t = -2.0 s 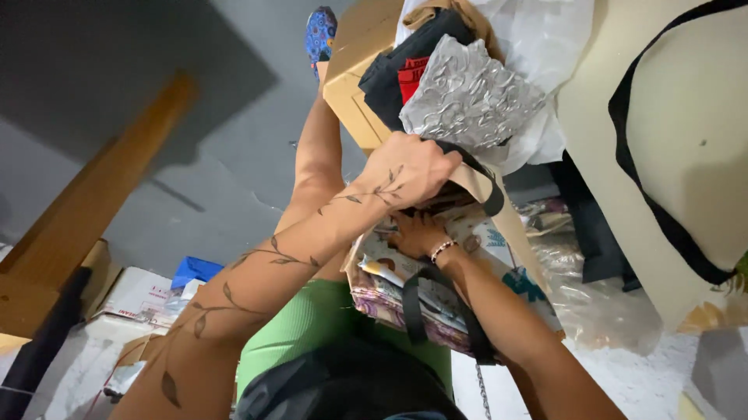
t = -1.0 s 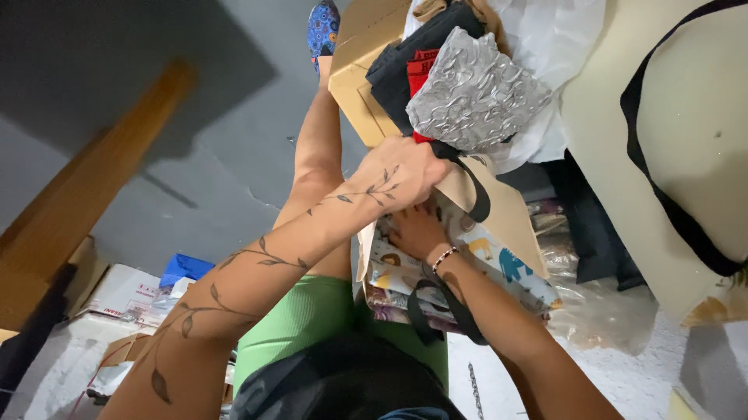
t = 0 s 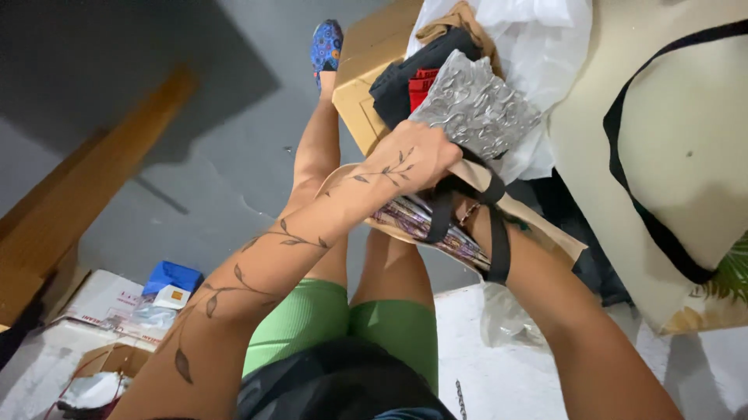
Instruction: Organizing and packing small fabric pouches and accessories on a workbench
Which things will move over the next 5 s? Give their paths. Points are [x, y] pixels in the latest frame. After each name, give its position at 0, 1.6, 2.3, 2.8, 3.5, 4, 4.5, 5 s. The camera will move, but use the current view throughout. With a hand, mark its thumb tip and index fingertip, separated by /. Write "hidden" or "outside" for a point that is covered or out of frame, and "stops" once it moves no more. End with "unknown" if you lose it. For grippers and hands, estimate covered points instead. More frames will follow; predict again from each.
beige tote bag with black handles: [456, 216] [428, 149] [435, 169] [439, 170] [436, 173] [387, 208] [392, 225] [392, 225]
leopard-print zipper pouch: hidden [567, 82] [473, 174] [468, 176] [448, 213] [479, 109] [191, 364] outside
left hand: [442, 160]/[432, 162] [440, 236]/[428, 186] [417, 301]/[415, 310] [417, 293]/[426, 264] [436, 306]/[429, 286] [419, 270]/[422, 241] outside/[160, 336] outside
right hand: [441, 186]/[442, 189] [608, 89]/[577, 56] [425, 171]/[430, 165] [415, 184]/[409, 184] [423, 194]/[424, 189] [541, 84]/[544, 68] [210, 373]/[209, 282] outside

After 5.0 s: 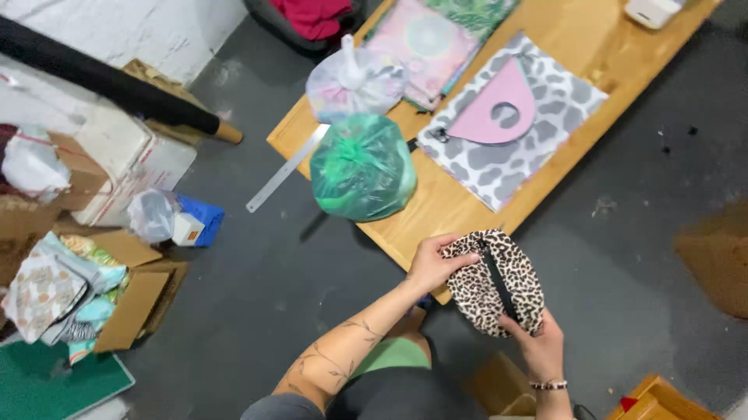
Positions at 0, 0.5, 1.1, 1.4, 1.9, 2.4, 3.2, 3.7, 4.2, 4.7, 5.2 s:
leopard-print zipper pouch: [494, 282] [502, 255] outside outside outside outside outside outside outside outside outside
left hand: [480, 258]/[474, 249] [457, 232]/[465, 214] [700, 211]/[689, 202] outside outside outside outside outside outside outside outside
right hand: [502, 319]/[517, 301] [529, 283]/[543, 276] outside outside outside outside outside outside outside outside outside

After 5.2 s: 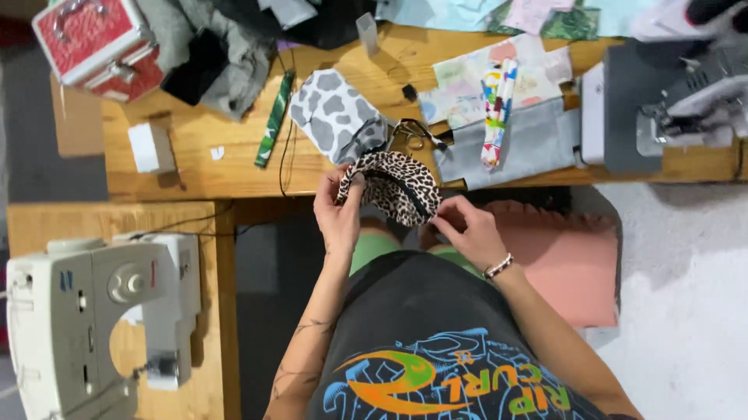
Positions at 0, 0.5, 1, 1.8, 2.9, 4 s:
leopard-print zipper pouch: [393, 187] [406, 179] [442, 154] [446, 153] [448, 158] [442, 160]
black-and-white cow-print fabric strap: [423, 133] [419, 130] [511, 50] [472, 110] [462, 112] [444, 113]
left hand: [359, 180]/[351, 186] [405, 185]/[405, 166] [451, 133]/[443, 119] [453, 122]/[452, 105] [468, 82]/[456, 88] [444, 127]/[429, 120]
right hand: [435, 222]/[439, 213] [421, 137]/[426, 115] [513, 84]/[527, 76] [472, 109]/[484, 103] [464, 133]/[463, 122] [450, 127]/[449, 118]

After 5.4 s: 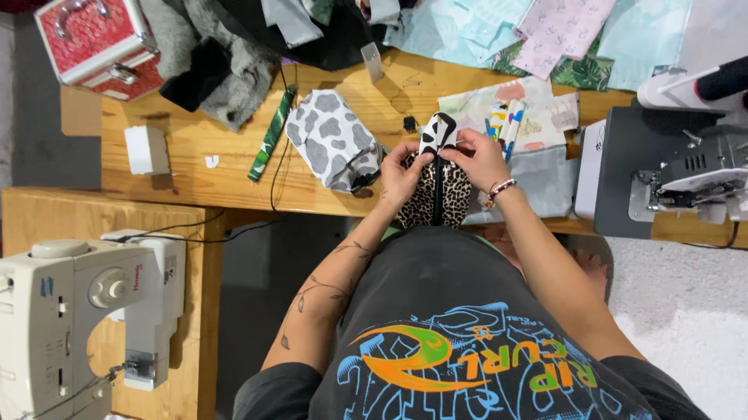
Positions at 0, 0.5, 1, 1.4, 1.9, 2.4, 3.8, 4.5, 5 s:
leopard-print zipper pouch: [434, 192] [431, 192] [438, 189] [433, 189] [432, 185] [432, 186] [425, 181] [421, 182] [424, 199]
black-and-white cow-print fabric strap: [437, 133] [436, 150] [452, 157] [448, 152] [440, 157] [437, 162] [427, 159] [422, 162] [455, 168]
left hand: [433, 153]/[426, 145] [432, 158]/[426, 149] [434, 161]/[434, 155] [423, 146]/[431, 143] [426, 157]/[429, 149] [429, 162]/[430, 155] [421, 184]/[416, 152] [405, 212]/[383, 193] [407, 234]/[404, 226]
right hand: [432, 153]/[449, 148] [441, 151]/[448, 146] [461, 148]/[450, 146] [461, 144]/[451, 140] [456, 149]/[446, 147] [452, 159]/[446, 152] [431, 157]/[429, 145] [433, 159]/[454, 137] [463, 154]/[472, 148]

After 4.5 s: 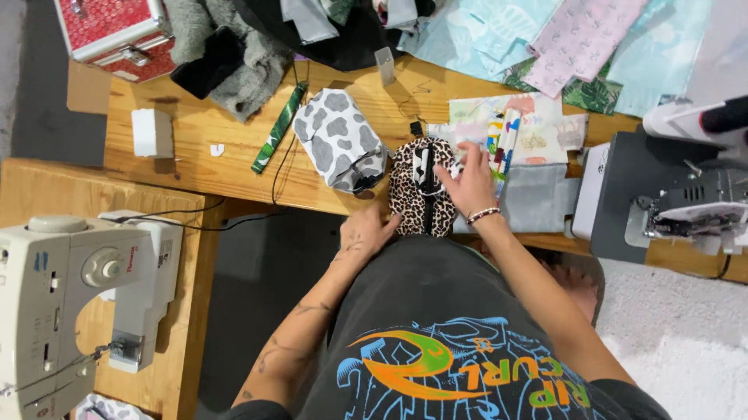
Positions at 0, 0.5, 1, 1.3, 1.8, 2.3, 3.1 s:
leopard-print zipper pouch: [423, 187] [424, 204] [99, 329] outside outside outside hidden
black-and-white cow-print fabric strap: [425, 167] [458, 176] [326, 244] [203, 319] [182, 307] [254, 278] [451, 198]
left hand: [404, 215]/[384, 195] [404, 237]/[401, 229] outside outside [172, 381]/[167, 374] [206, 269]/[231, 253] [319, 244]/[322, 240]
right hand: [437, 165]/[460, 146] [467, 163]/[477, 157] [298, 200]/[287, 217] [159, 292]/[171, 306] [166, 269]/[167, 272] [282, 260]/[291, 258] [483, 178]/[498, 177]

